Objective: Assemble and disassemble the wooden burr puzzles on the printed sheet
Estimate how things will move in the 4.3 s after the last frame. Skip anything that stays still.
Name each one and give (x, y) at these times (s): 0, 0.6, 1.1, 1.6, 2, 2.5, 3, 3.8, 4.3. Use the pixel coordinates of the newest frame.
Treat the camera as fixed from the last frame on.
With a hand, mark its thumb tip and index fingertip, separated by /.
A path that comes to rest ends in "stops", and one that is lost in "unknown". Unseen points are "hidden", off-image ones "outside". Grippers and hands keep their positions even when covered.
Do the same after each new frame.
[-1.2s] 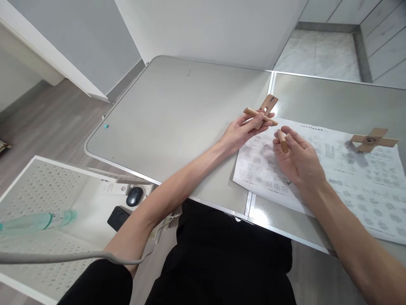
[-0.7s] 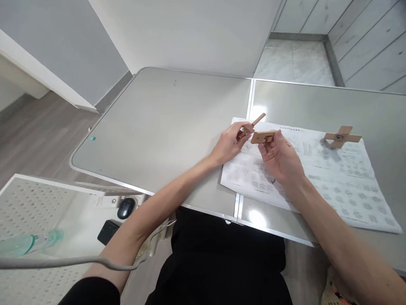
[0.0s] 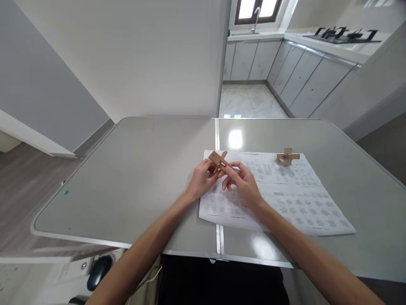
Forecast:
flat-slat wooden cross puzzle: (219, 162) (218, 159) (219, 159) (220, 163) (219, 166) (220, 171) (222, 172) (224, 172) (220, 171)
left hand: (222, 171)/(221, 170) (222, 167)/(220, 163) (222, 166)/(219, 162) (222, 171)/(218, 155) (223, 174)/(214, 150) (227, 181)/(220, 156) (226, 179)/(220, 156) (226, 180)/(221, 154) (226, 176)/(222, 160)

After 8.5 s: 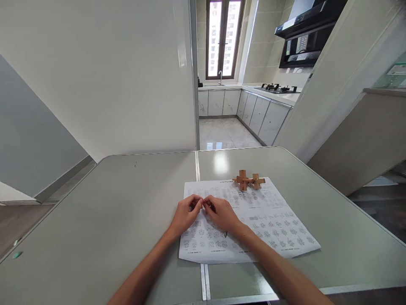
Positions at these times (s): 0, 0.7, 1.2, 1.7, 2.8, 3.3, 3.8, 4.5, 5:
light wooden block burr puzzle: (256, 181) (256, 181) (256, 181) (256, 181) (256, 181) (256, 181) (256, 181) (260, 175) (241, 170)
right hand: (205, 204)/(203, 207) (205, 204)/(202, 207) (206, 204)/(203, 207) (205, 204)/(203, 207) (258, 173)/(249, 184) (259, 175)/(257, 184) (258, 175)/(258, 184) (253, 174)/(253, 179) (233, 176)/(229, 181)

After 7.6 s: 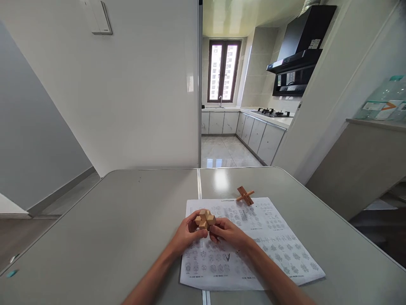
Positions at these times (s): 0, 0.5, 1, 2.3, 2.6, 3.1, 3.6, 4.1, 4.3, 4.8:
light wooden block burr puzzle: (206, 219) (205, 219) (204, 217) (199, 213) (200, 216) (202, 217) (201, 215) (200, 218) (201, 219) (200, 222)
left hand: (209, 233)/(210, 214) (212, 231)/(206, 210) (211, 227)/(204, 207) (197, 216)/(201, 204) (208, 221)/(201, 206) (211, 226)/(203, 205) (202, 215)/(193, 201) (201, 223)/(190, 213) (200, 227)/(191, 215) (202, 232)/(197, 210)
right hand: (209, 226)/(208, 236) (206, 227)/(203, 225) (206, 225)/(203, 222) (205, 228)/(205, 223) (207, 224)/(208, 210) (208, 225)/(203, 220) (209, 222)/(207, 220) (212, 220)/(213, 219) (212, 220)/(213, 219) (211, 228)/(207, 221)

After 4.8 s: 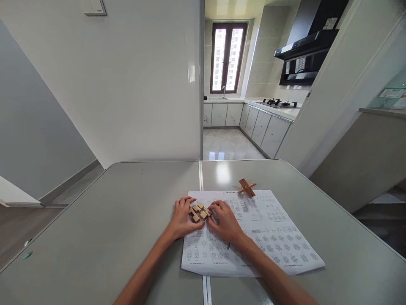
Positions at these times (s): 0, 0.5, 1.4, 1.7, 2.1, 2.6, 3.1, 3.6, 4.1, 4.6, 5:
flat-slat wooden cross puzzle: (247, 188) (247, 188) (248, 188) (238, 184) (208, 205) (204, 210) (206, 211) (203, 209) (204, 208) (202, 206) (207, 207)
light wooden block burr puzzle: (200, 213) (198, 213) (191, 209) (190, 206) (183, 206) stops
left hand: (203, 222)/(198, 201) (204, 216)/(203, 206) (197, 206)/(196, 199) (198, 205)/(198, 200) (198, 212)/(204, 196) (200, 223)/(207, 202) (214, 229)/(205, 199) (212, 224)/(201, 196) (213, 223)/(202, 196) (212, 219)/(199, 194) (213, 221)/(205, 196)
right hand: (211, 218)/(207, 211) (212, 214)/(204, 210) (247, 186)/(245, 191) (234, 190)/(230, 196) (213, 213)/(216, 229) (212, 215)/(216, 228) (213, 211)/(208, 215) (213, 207)/(208, 211) (214, 205)/(210, 210) (216, 201)/(212, 198) (215, 207)/(216, 214)

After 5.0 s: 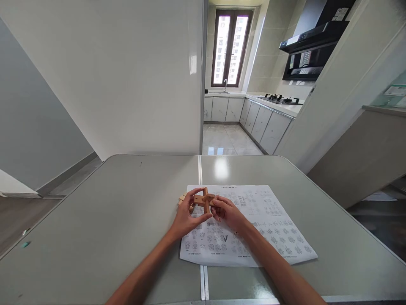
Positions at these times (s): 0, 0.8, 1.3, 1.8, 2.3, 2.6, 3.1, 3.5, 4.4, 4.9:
flat-slat wooden cross puzzle: (206, 201) (207, 197) (207, 201) (203, 205) (201, 204) (203, 204) (201, 206) (196, 200) (201, 205) (199, 206)
left hand: (211, 214)/(204, 190) (201, 199)/(201, 204) (203, 204)/(202, 200) (209, 218)/(202, 194) (208, 216)/(200, 192) (208, 217)/(200, 191) (207, 216)/(198, 192) (202, 207)/(189, 186) (208, 215)/(199, 191) (204, 209)/(196, 190)
right hand: (213, 200)/(214, 207) (211, 202)/(207, 206) (214, 198)/(211, 200) (211, 202)/(209, 205) (211, 202)/(209, 205) (214, 202)/(208, 200) (218, 197)/(211, 193) (205, 216)/(208, 193) (212, 202)/(207, 204) (211, 203)/(207, 206)

